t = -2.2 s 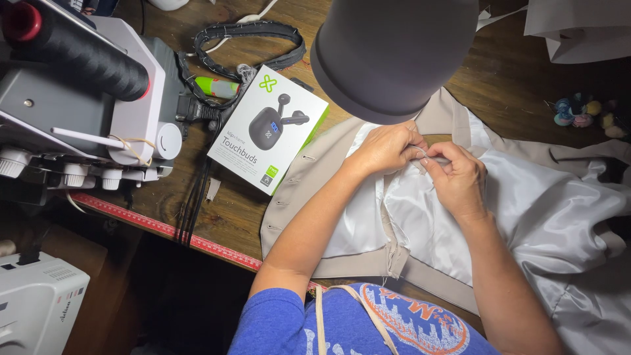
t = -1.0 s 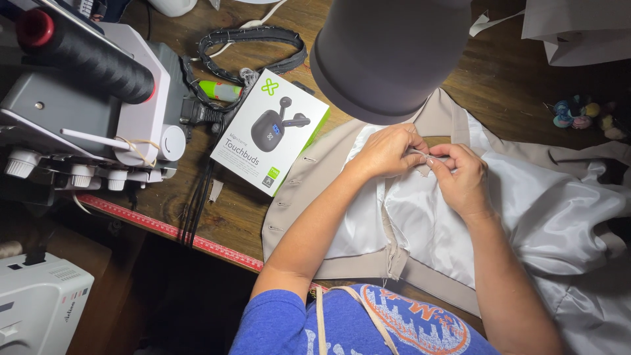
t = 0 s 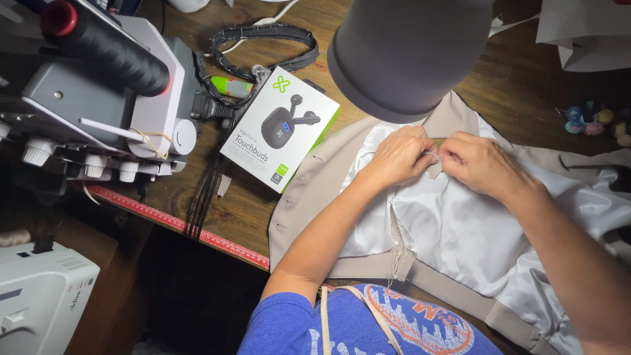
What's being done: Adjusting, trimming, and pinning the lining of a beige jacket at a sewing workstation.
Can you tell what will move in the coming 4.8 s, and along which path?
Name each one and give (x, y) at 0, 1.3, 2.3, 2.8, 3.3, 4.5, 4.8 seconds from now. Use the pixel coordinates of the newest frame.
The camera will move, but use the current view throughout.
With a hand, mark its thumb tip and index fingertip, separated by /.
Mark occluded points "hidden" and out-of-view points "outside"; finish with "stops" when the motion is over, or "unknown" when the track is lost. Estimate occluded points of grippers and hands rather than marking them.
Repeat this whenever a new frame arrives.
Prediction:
left hand: (432, 156)/(426, 156) (426, 148)/(419, 147) (432, 161)/(435, 159) (427, 154)/(451, 134) (437, 147)/(452, 130) (438, 159)/(447, 130) (437, 155)/(443, 128)
right hand: (446, 160)/(450, 162) (435, 176)/(440, 151) (451, 164)/(451, 158) (456, 162)/(452, 156) (456, 163)/(447, 162) (448, 165)/(450, 159) (450, 161)/(443, 161)

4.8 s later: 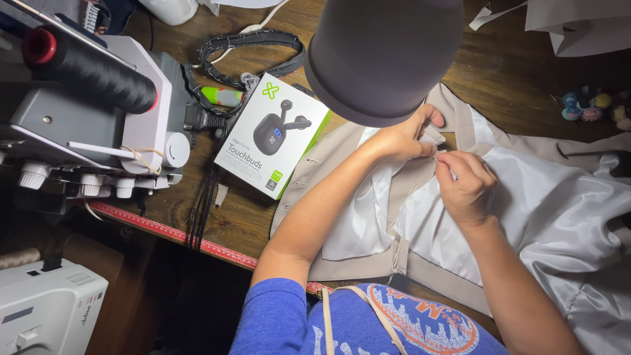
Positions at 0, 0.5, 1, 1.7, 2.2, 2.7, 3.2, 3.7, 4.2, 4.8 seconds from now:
right hand: (446, 156)/(439, 157) (450, 160)/(442, 161) (445, 160)/(453, 155) (438, 158)/(447, 150) (436, 155)/(448, 148) (436, 158)/(445, 156) (437, 156)/(441, 151) (433, 155)/(434, 154) (447, 160)/(452, 155) (428, 160)/(450, 155)

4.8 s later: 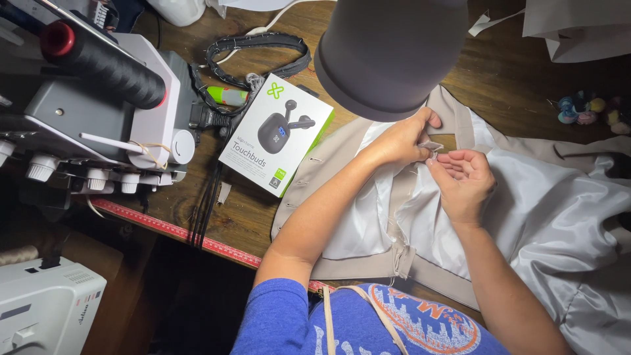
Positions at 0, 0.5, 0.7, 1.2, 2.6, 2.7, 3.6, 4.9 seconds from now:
left hand: (428, 157)/(435, 128) (428, 158)/(433, 126) (430, 156)/(433, 127) (431, 156)/(432, 127) (426, 163)/(442, 140) (426, 160)/(442, 135) (426, 159)/(448, 133) (428, 157)/(444, 129)
right hand: (430, 161)/(452, 155) (439, 161)/(451, 158) (441, 163)/(441, 164) (444, 165)/(452, 161) (436, 161)/(448, 159) (435, 161)/(448, 160) (436, 158)/(451, 164) (439, 159)/(439, 152)

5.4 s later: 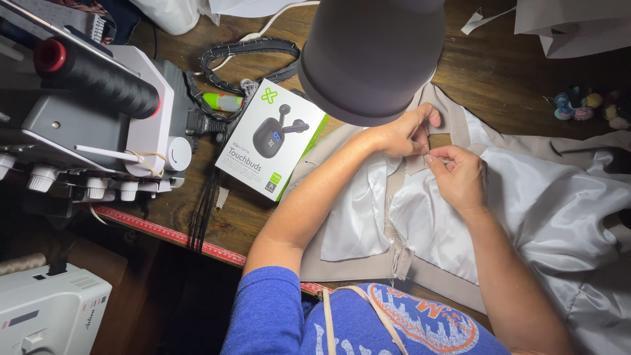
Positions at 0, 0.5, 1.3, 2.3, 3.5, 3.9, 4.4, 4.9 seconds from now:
beige jacket with white lining: (459, 217) (459, 216) (461, 219) (462, 217) (460, 216) (476, 218) (485, 214) (481, 210)
left hand: (422, 152)/(434, 128) (410, 165)/(427, 152) (422, 165)/(425, 162) (423, 158)/(426, 154) (424, 161)/(427, 153) (428, 156)/(431, 149) stops
right hand: (432, 157)/(433, 154) (434, 159)/(436, 156) (437, 162)/(434, 152) (435, 159)/(436, 151) (435, 158)/(433, 152) (432, 156)/(434, 148) outside outside

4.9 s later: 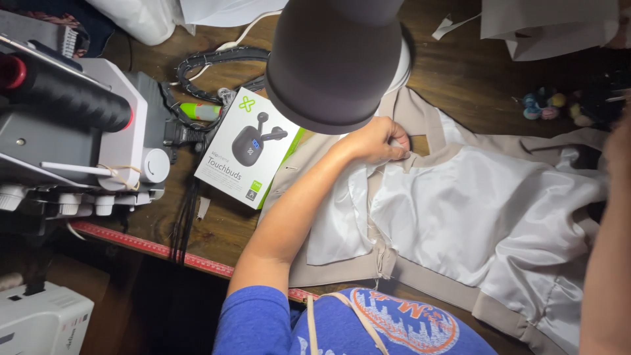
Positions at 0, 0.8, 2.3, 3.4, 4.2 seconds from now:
beige jacket with white lining: (456, 212) (451, 215) (442, 216) (444, 219) (448, 216)
desk lamp with gray shade: (334, 63) (334, 63) (334, 63) (444, 72) (438, 73)
black pincushion with pins: (601, 101) (601, 101) (449, 89) hidden hidden
right hand: (617, 92)/(608, 100) outside (428, 114)/(471, 70) (475, 110)/outside (476, 109)/(482, 101)

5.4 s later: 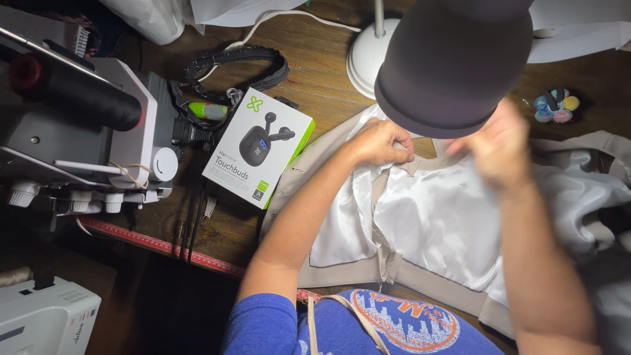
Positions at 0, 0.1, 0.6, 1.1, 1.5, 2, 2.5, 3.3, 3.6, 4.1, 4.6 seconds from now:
left hand: (410, 161)/(411, 157) (410, 161)/(411, 157) (412, 159)/(409, 159) (412, 160)/(410, 158) (414, 160)/(411, 158) (412, 157)/(412, 154) (408, 162)/(412, 156) (409, 157)/(423, 160) (405, 161)/(426, 159) (417, 158)/(428, 159) (416, 156)/(427, 168)
right hand: (466, 114)/(473, 112) (430, 148)/(432, 154) (439, 148)/(443, 151) (434, 147)/(438, 150) (425, 154)/(429, 158) (433, 145)/(435, 148) (429, 141)/(428, 149) (410, 205)/(393, 186) (425, 220)/(413, 214) (413, 183)/(422, 181) (433, 181)/(433, 178)

